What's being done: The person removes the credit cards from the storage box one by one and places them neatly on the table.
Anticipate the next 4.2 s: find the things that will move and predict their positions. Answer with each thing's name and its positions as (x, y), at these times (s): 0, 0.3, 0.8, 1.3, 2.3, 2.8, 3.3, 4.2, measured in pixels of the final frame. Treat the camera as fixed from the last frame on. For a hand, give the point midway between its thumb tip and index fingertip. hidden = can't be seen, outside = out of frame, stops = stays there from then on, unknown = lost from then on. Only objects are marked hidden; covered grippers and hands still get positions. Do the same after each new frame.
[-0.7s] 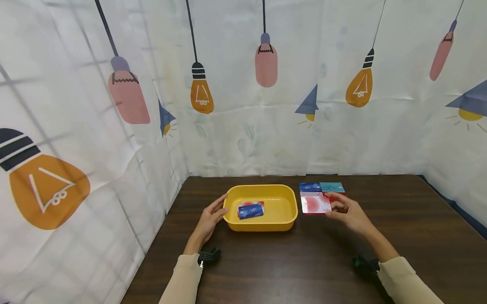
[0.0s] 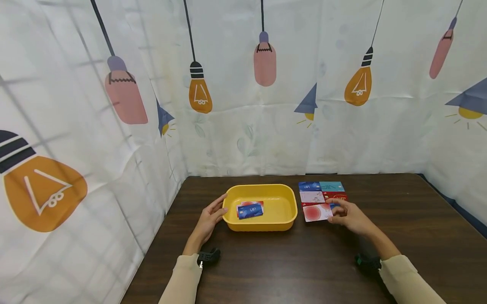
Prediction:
white card with red circle: (317, 212) (317, 216) (318, 220) stops
right hand: (322, 212) (320, 215) (320, 221) (321, 224) (322, 226) (322, 225) (316, 216) (262, 201)

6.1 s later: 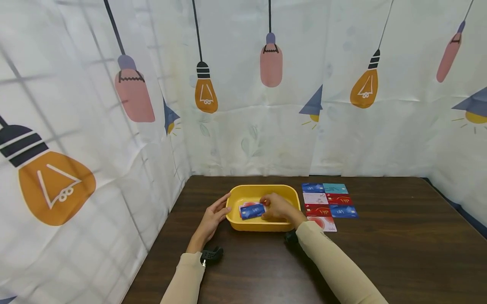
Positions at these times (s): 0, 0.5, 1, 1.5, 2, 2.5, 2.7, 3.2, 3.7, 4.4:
blue VIP card: (253, 211) (252, 212) (251, 212) (253, 211) (253, 209) (254, 203) (255, 200) (255, 197) (254, 193) (270, 190)
right hand: (253, 213) (253, 213) (251, 213) (253, 213) (253, 212) (253, 204) (253, 201) (254, 196) (254, 192) (272, 189)

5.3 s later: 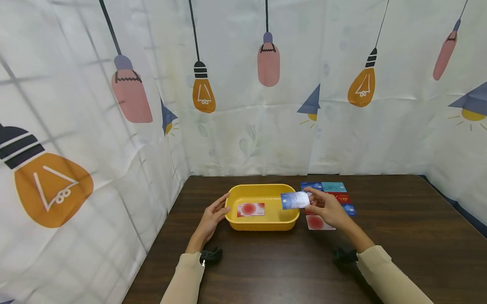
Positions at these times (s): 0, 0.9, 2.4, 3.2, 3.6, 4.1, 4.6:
blue VIP card: (295, 200) (322, 208) (348, 221) stops
right hand: (299, 200) (325, 209) (352, 220) (353, 225) stops

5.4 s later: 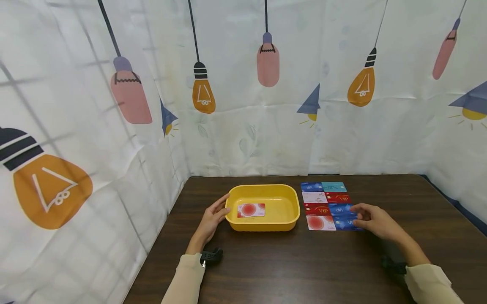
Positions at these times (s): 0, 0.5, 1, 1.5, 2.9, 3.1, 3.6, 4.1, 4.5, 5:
white card with red circle: (252, 210) (252, 210) (252, 210) (252, 210) (252, 210) (252, 209) (252, 208) (252, 205) (252, 201) (252, 195)
right hand: (346, 219) (304, 206) (263, 205) (251, 202) (253, 213) (254, 214) (253, 213) (253, 208) (251, 203) (252, 196)

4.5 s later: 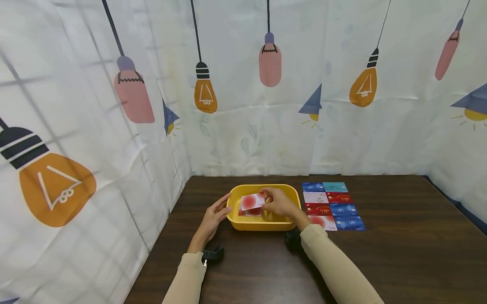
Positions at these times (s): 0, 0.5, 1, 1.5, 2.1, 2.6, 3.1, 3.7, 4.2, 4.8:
white card with red circle: (253, 201) (254, 195) (259, 193) (269, 197) (284, 201) (296, 206) (308, 211) (320, 218) (324, 225) (326, 232)
right hand: (253, 203) (253, 195) (260, 193) (271, 196) (287, 201) (299, 207) (312, 211) (324, 219) (329, 227) (330, 233)

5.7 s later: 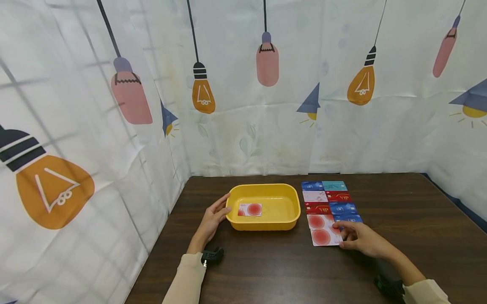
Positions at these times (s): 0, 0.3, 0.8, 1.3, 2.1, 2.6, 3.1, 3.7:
right hand: (330, 239) (329, 239) (330, 241) (330, 242) (292, 216) (262, 208) (252, 204) (250, 207)

